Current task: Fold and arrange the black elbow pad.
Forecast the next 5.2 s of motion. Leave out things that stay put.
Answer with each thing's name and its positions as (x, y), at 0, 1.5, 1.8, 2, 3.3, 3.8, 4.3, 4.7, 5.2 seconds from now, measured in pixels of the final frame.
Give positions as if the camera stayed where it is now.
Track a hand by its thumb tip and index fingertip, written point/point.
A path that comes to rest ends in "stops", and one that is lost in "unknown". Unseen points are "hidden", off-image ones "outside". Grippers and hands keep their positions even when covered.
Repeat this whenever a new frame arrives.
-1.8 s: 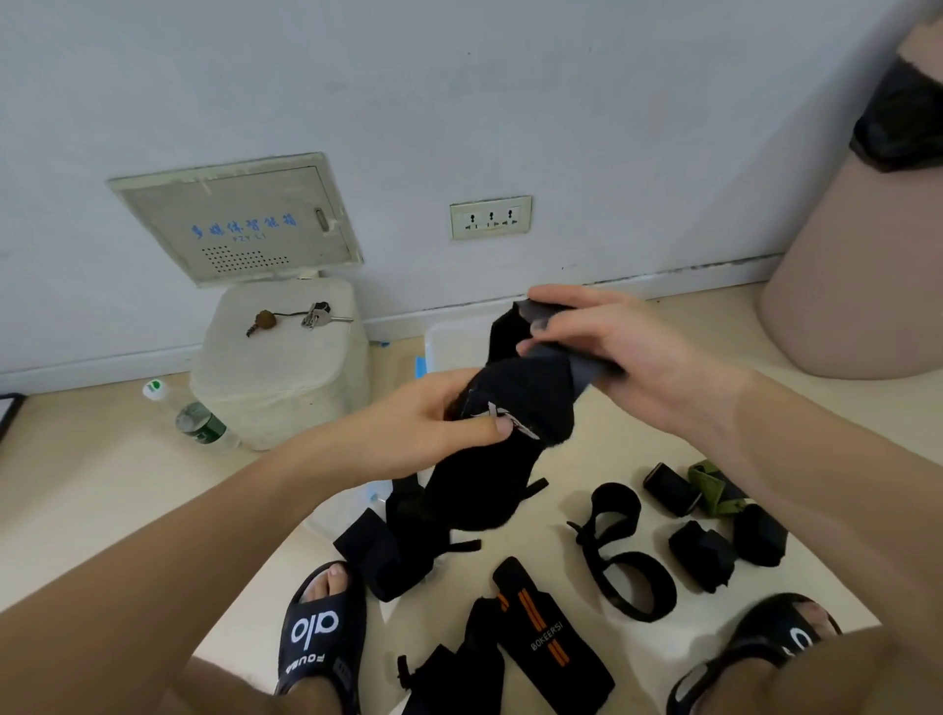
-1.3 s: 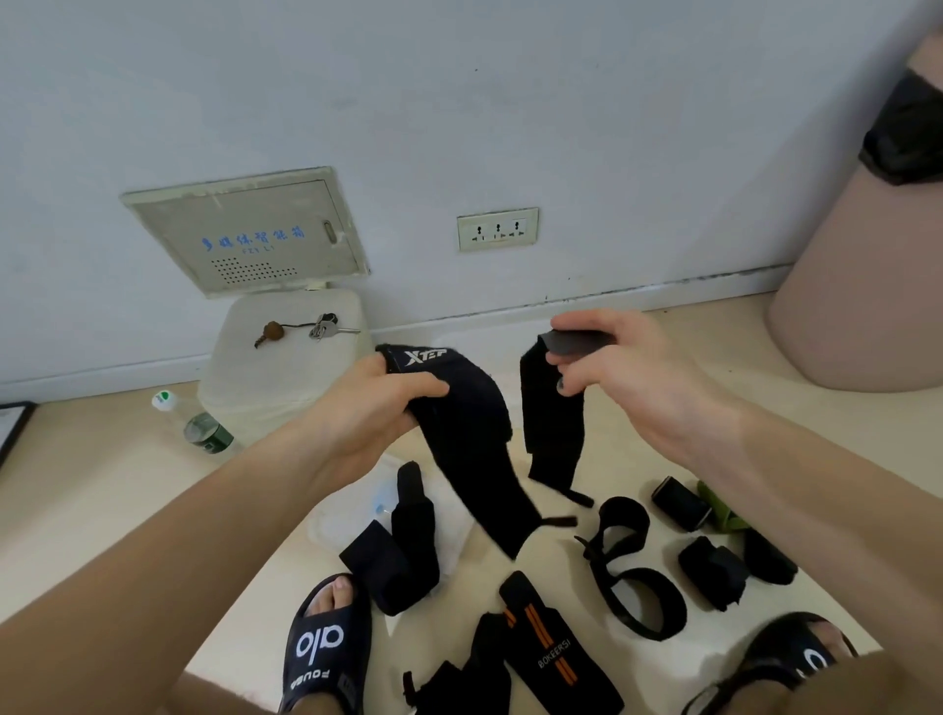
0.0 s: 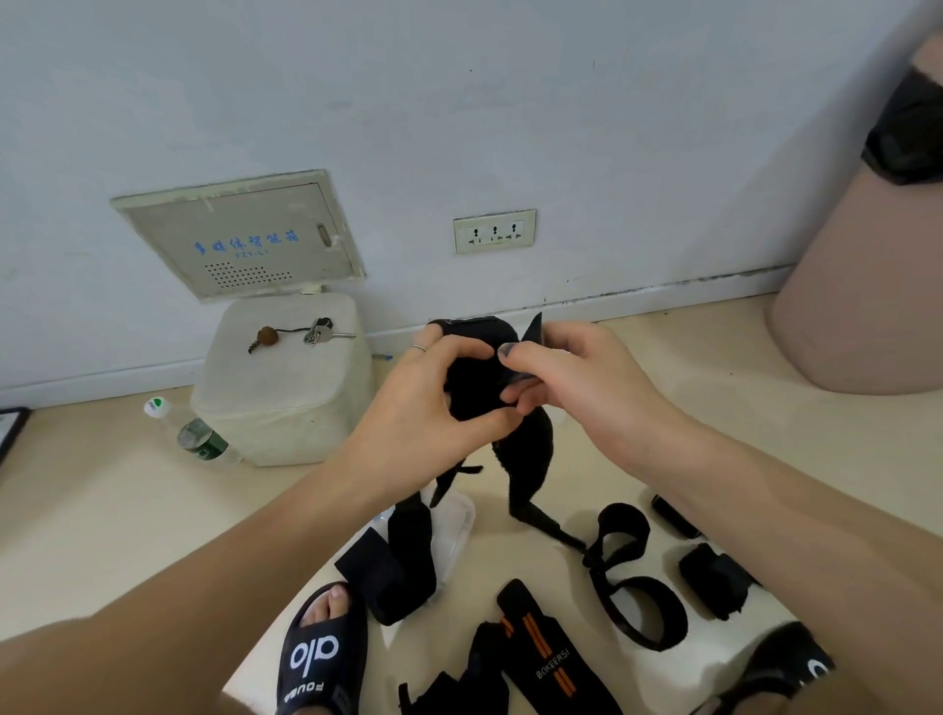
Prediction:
black XTEP elastic wrap: (464, 386) (447, 386) (450, 390) (459, 390) (459, 402) (466, 404) (485, 416) (492, 420) (500, 413)
black XTEP elastic wrap: (525, 427) (516, 423) (509, 424) (499, 424) (504, 424) (491, 416) (492, 419) (498, 423) (504, 413)
left hand: (526, 412)/(505, 359) (440, 342)/(452, 315) (442, 338)/(460, 313) (440, 336)/(471, 318) (455, 332)/(471, 314) (445, 330)/(451, 297) (472, 331)/(455, 294) (452, 317)/(446, 281) (468, 325)/(466, 281)
right hand: (502, 351)/(496, 365) (516, 345)/(501, 369) (505, 354)/(485, 374) (501, 357)/(483, 378) (500, 357)/(495, 383) (490, 358)/(515, 349) (502, 347)/(494, 359) (505, 335)/(500, 353) (516, 319)/(493, 337)

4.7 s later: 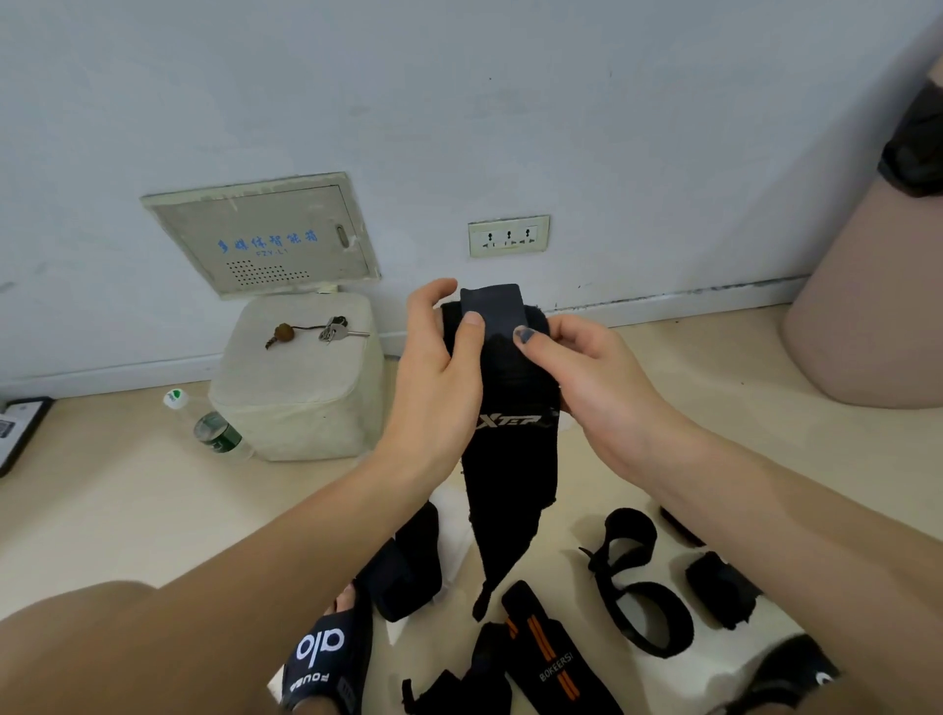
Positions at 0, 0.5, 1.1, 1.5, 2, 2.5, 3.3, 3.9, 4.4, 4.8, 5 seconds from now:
black XTEP elastic wrap: (504, 413) (512, 407) (526, 436) (529, 432) (513, 424) (526, 428) (498, 437) (542, 452) (485, 439) (516, 446) (526, 452)
black XTEP elastic wrap: (510, 416) (516, 407) (531, 436) (532, 432) (516, 424) (529, 428) (524, 438) (548, 453) (491, 434) (519, 443) (527, 447)
left hand: (468, 311)/(463, 277) (483, 320)/(482, 277) (531, 341)/(518, 301) (516, 341)/(520, 325) (481, 325)/(496, 294) (527, 315)/(500, 310) (486, 340)/(515, 348) (536, 403)/(551, 385) (468, 362)/(497, 362) (510, 398)/(532, 396) (520, 398)/(523, 399)
right hand: (519, 330)/(513, 348) (530, 315)/(507, 333) (546, 310)/(516, 323) (532, 325)/(514, 342) (520, 329)/(490, 339) (556, 307)/(525, 319) (521, 396)/(503, 384) (550, 375)/(524, 388) (515, 425)/(511, 420) (540, 386)/(531, 403) (546, 398)/(541, 415)

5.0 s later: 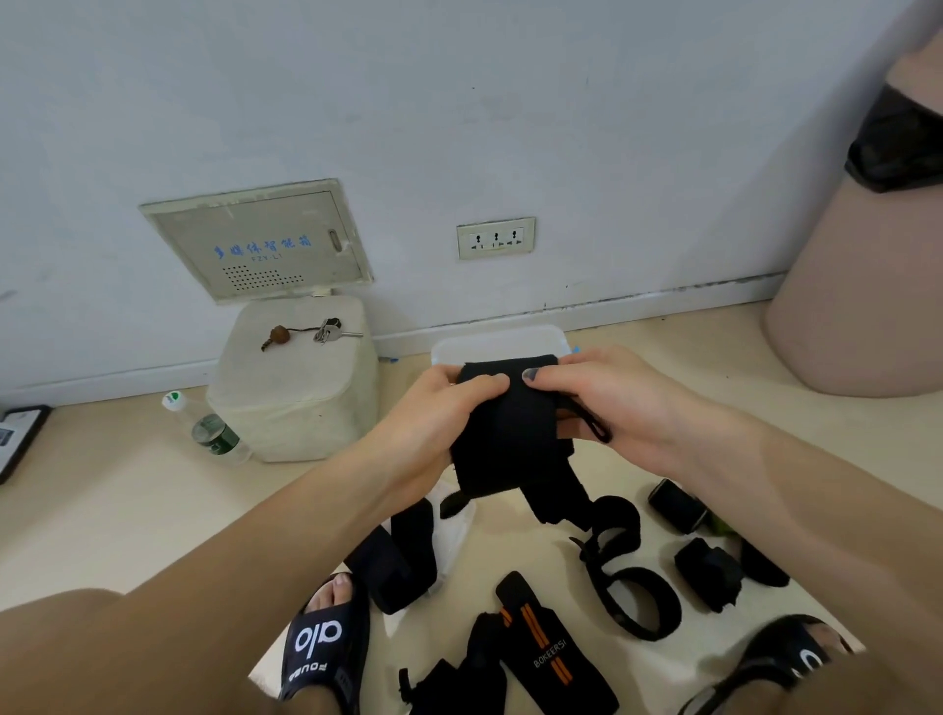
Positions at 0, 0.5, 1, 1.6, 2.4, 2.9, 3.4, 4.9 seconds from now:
black XTEP elastic wrap: (508, 432) (510, 417) (517, 403) (513, 394) (510, 396) (532, 403) (532, 418) (506, 433)
black XTEP elastic wrap: (510, 427) (511, 413) (519, 395) (517, 386) (513, 389) (533, 399) (533, 414) (507, 429)
left hand: (501, 381)/(505, 384) (483, 358)/(498, 350) (488, 372)/(496, 315) (493, 318)/(503, 318) (491, 330)/(510, 306) (506, 322)/(522, 306) (501, 338)/(544, 323) (512, 325)/(515, 309)
right hand: (526, 380)/(523, 398) (540, 353)/(539, 339) (553, 364)/(533, 314) (545, 322)/(532, 300) (538, 328)/(537, 321) (546, 328)/(538, 321) (551, 333)/(540, 319) (543, 348)/(529, 339)

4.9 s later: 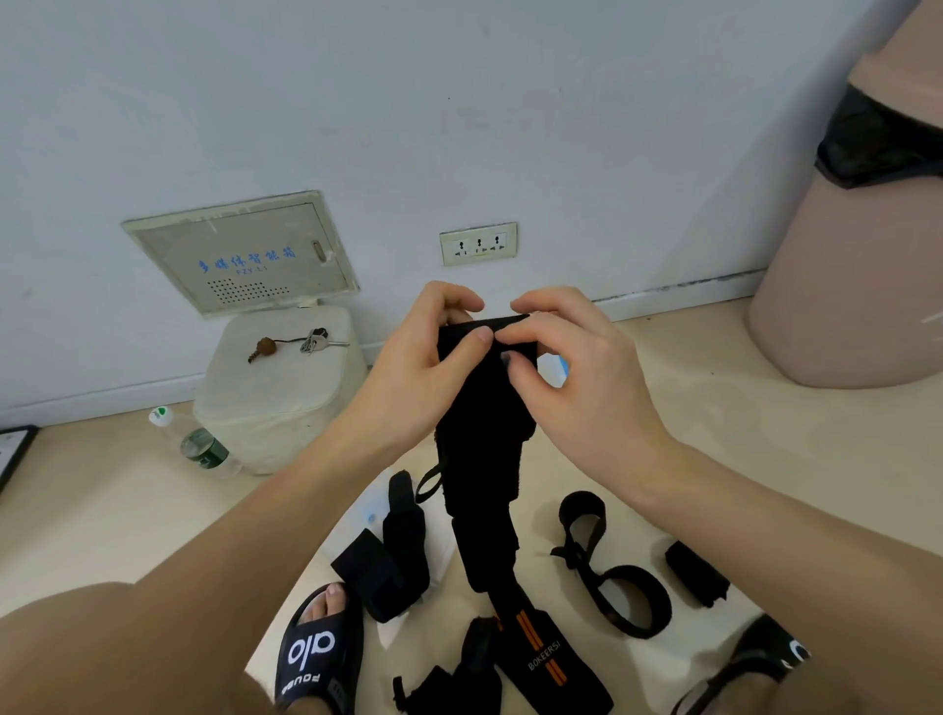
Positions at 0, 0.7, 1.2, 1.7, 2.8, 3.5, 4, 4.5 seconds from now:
black XTEP elastic wrap: (482, 435) (484, 435) (483, 441) (497, 435) (500, 439) (490, 421) stops
black XTEP elastic wrap: (483, 431) (484, 430) (483, 436) (497, 430) (500, 434) (490, 416) stops
left hand: (484, 329)/(487, 313) (485, 345)/(494, 330) (469, 355)/(480, 347) (467, 355)/(479, 338) (477, 359)/(477, 328) (467, 323)/(481, 324) (470, 353)/(467, 304) (469, 333)/(479, 328)
right hand: (516, 350)/(502, 342) (518, 347)/(513, 335) (498, 354)/(494, 341) (502, 351)/(497, 335) (498, 337)/(492, 340) (501, 350)/(500, 326) (500, 341)/(493, 322) (510, 349)/(504, 310)

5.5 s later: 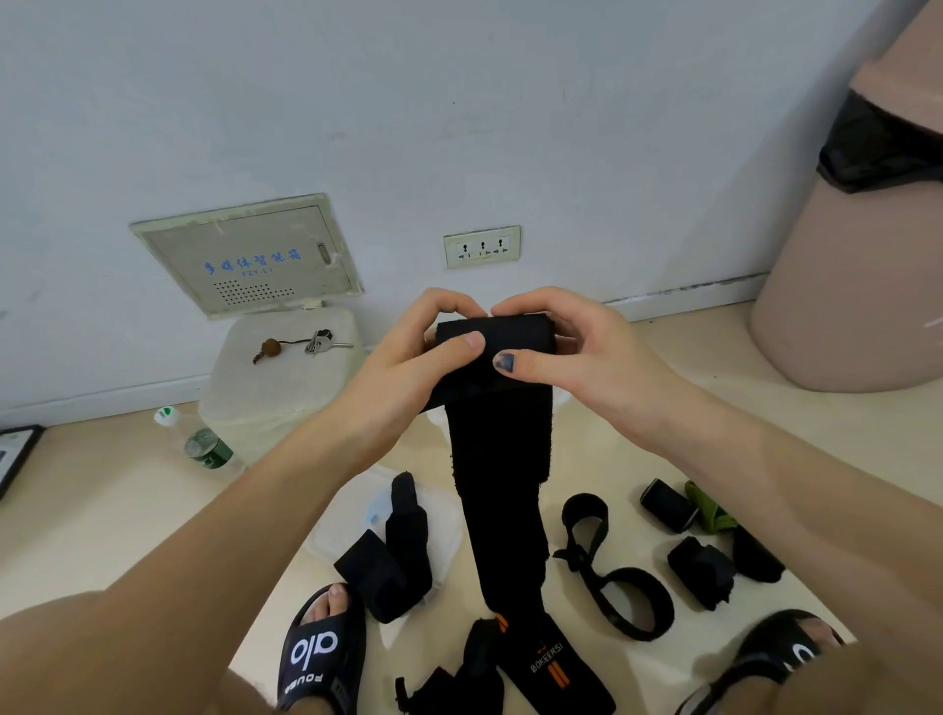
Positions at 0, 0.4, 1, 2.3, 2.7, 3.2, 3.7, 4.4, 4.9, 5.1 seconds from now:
black XTEP elastic wrap: (498, 435) (497, 412) (510, 423) (505, 415) (484, 432) (496, 417) (505, 415) (471, 407) (496, 416) (517, 421)
black XTEP elastic wrap: (498, 431) (497, 408) (510, 419) (505, 410) (484, 427) (496, 413) (505, 411) (471, 403) (496, 412) (517, 416)
left hand: (478, 336)/(483, 322) (459, 323)/(477, 322) (432, 368)/(450, 361) (488, 349)/(473, 301) (489, 360)/(486, 309) (482, 346)/(486, 321) (480, 323)/(483, 298) (472, 334)/(465, 319) (504, 346)/(495, 322) (528, 363)/(518, 329)
right hand: (501, 361)/(495, 318) (509, 339)/(500, 321) (527, 315)/(514, 308) (517, 328)/(511, 311) (508, 351)/(502, 315) (500, 369)/(504, 310) (494, 339)/(498, 317) (616, 262)/(588, 284) (588, 264)/(553, 290) (537, 292)/(512, 327)

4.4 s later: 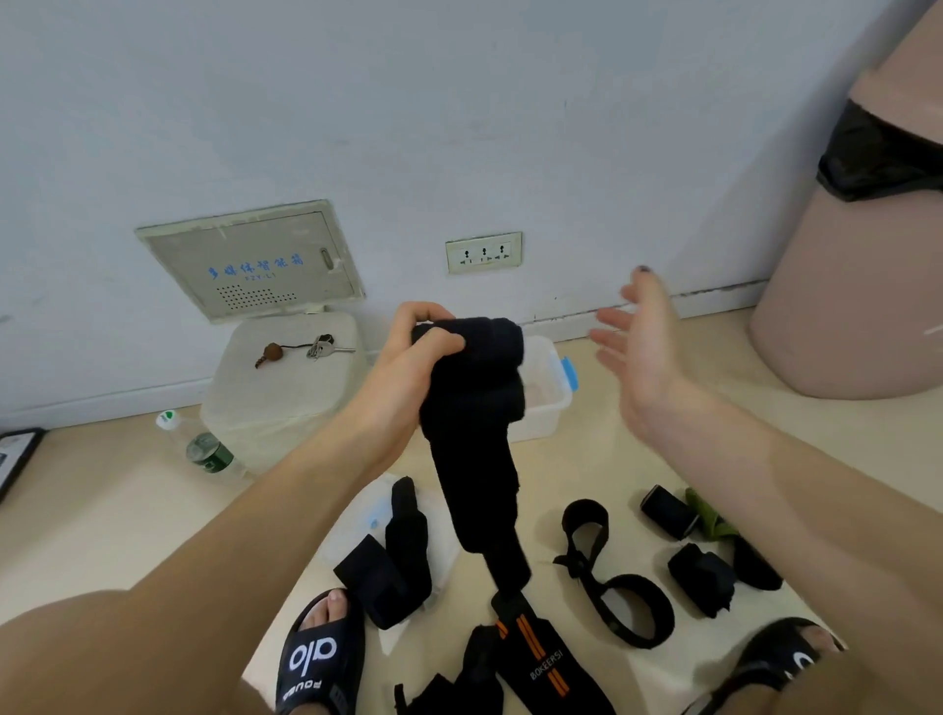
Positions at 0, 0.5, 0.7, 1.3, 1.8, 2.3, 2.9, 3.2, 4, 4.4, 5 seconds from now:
black XTEP elastic wrap: (471, 413) (496, 422) (517, 426) (537, 410) (568, 405) (536, 380) (527, 385) (540, 419) (528, 356) (549, 385) (555, 364)
black XTEP elastic wrap: (471, 408) (496, 418) (517, 422) (537, 406) (568, 401) (536, 376) (527, 381) (540, 415) (528, 354) (549, 381) (555, 361)
left hand: (474, 340)/(466, 325) (504, 353)/(496, 329) (529, 369)/(518, 335) (536, 347)/(529, 308) (568, 335)/(573, 302) (531, 328)/(528, 278) (517, 349)/(523, 312) (536, 357)/(536, 313) (524, 308)/(520, 283) (542, 330)/(535, 308) (549, 291)/(557, 321)
right hand: (616, 269)/(588, 291) (588, 272)/(553, 297) (537, 299)/(513, 333) (546, 307)/(535, 316) (591, 292)/(579, 295) (545, 301)/(542, 284) (548, 313)/(531, 316) (557, 333)/(553, 320) (547, 282)/(534, 294) (561, 295)/(552, 309) (555, 310)/(559, 290)

